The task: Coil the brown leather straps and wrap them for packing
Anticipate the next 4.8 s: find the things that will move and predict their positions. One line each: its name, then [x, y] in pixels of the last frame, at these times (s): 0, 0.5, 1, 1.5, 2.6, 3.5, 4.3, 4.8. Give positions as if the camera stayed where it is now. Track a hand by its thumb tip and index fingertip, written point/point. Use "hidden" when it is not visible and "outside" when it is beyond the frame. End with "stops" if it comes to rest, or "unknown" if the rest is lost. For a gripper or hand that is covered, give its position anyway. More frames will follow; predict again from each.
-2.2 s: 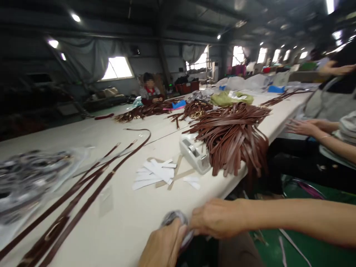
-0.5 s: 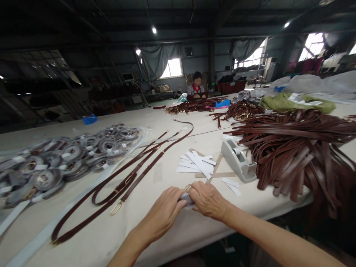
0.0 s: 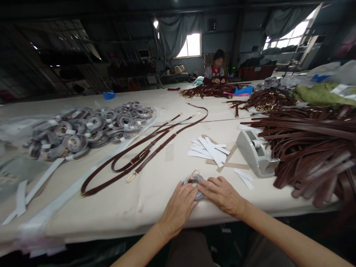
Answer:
coiled strap in translucent sleeve: [194, 186] [193, 181] [193, 183] [192, 182] [184, 174] [185, 174] [212, 189] [212, 192]
white and tan paper strip: [228, 165] [228, 165] [228, 165] [220, 163] [238, 166] [218, 190] [199, 180] [199, 182]
left hand: [194, 200]/[198, 188] [193, 193]/[196, 192] [193, 193]/[195, 188] [192, 194]/[195, 188] [176, 179]/[176, 179] [177, 177]/[174, 180] [210, 193]/[207, 201] [207, 192]/[205, 202]
right hand: [208, 194]/[199, 186] [206, 191]/[198, 185] [222, 189]/[213, 184] [235, 167]/[234, 166] [248, 169]/[255, 180] [235, 200]/[244, 218] [216, 197]/[216, 208] [220, 215]/[220, 202]

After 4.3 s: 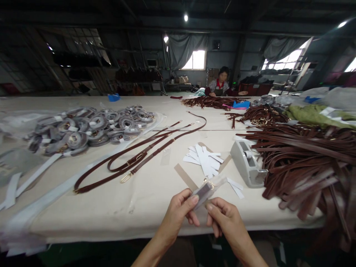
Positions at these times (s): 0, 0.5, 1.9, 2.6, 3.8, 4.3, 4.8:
coiled strap in translucent sleeve: [202, 194] [203, 197] [202, 224] [207, 204] hidden hidden hidden
white and tan paper strip: [191, 184] [191, 186] [214, 237] [211, 212] hidden hidden hidden
piece of clear tape: hidden hidden hidden hidden hidden [261, 168] [261, 184]
left hand: [200, 197]/[197, 206] [197, 197]/[195, 207] [202, 210]/[204, 221] [204, 202]/[204, 210] unknown
right hand: [206, 202]/[206, 214] [209, 221]/[210, 208] [216, 222]/[202, 215] [211, 208]/[212, 216] [255, 163]/[260, 170] [266, 169]/[269, 175] [259, 181]/[263, 190]

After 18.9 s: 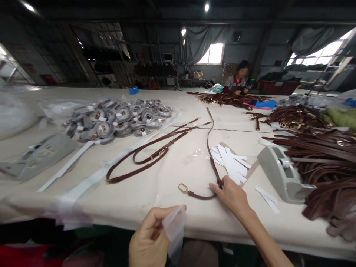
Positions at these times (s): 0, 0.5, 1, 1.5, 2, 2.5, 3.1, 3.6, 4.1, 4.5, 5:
brown leather strap with gold clasp: [215, 171] [217, 161] [235, 130] [230, 128] [220, 133] [222, 136] [224, 142] [212, 168] [211, 180] [214, 160] [230, 157]
translucent plastic sleeve: [175, 231] [172, 223] [176, 220] [181, 226] [184, 228] [189, 228] [196, 229] [198, 225] [183, 253] [192, 237] [194, 234]
left hand: [183, 213]/[177, 217] [177, 210]/[181, 210] [181, 209]/[179, 218] [186, 214]/[185, 223] [189, 220]/[186, 230] [197, 229]/[193, 231] [201, 227]/[196, 231] [206, 222]/[198, 227] [192, 249]/[181, 261] [199, 233]/[189, 243] [202, 232]/[192, 241]
right hand: [215, 184]/[222, 188] [218, 165]/[217, 177] [233, 131]/[234, 136] [224, 131]/[227, 138] [216, 139]/[218, 143] [214, 150]/[217, 149] [217, 159]/[220, 157] [205, 185]/[207, 184] [211, 167]/[203, 172] [198, 174]/[198, 185] [208, 180]/[204, 193]

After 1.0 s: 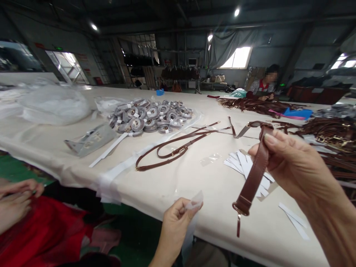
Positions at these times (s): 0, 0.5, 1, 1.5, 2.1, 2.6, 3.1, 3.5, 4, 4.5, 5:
brown leather strap with gold clasp: [265, 135] [261, 133] [249, 137] [250, 140] [252, 146] [235, 170] [232, 182] [238, 162] [257, 161] [275, 169] [277, 173]
translucent plastic sleeve: [193, 214] [197, 219] [200, 222] [205, 224] [212, 226] [215, 223] [199, 244] [208, 232] [210, 230] [209, 227] [212, 230]
left hand: [199, 204]/[195, 212] [203, 210]/[201, 219] [206, 216]/[201, 226] [213, 226]/[208, 228] [217, 225]/[211, 228] [224, 221]/[214, 225] [209, 242]/[196, 251] [216, 230]/[205, 237] [219, 229]/[208, 237] [216, 227]/[206, 236] [217, 227]/[210, 239]
right hand: [263, 136]/[263, 142] [255, 135]/[256, 142] [245, 142]/[245, 146] [242, 152]/[243, 151] [243, 161]/[246, 160] [228, 184]/[228, 185] [233, 169]/[224, 173] [222, 173]/[221, 183] [233, 180]/[227, 191] [249, 186]/[241, 195] [249, 189]/[239, 196]

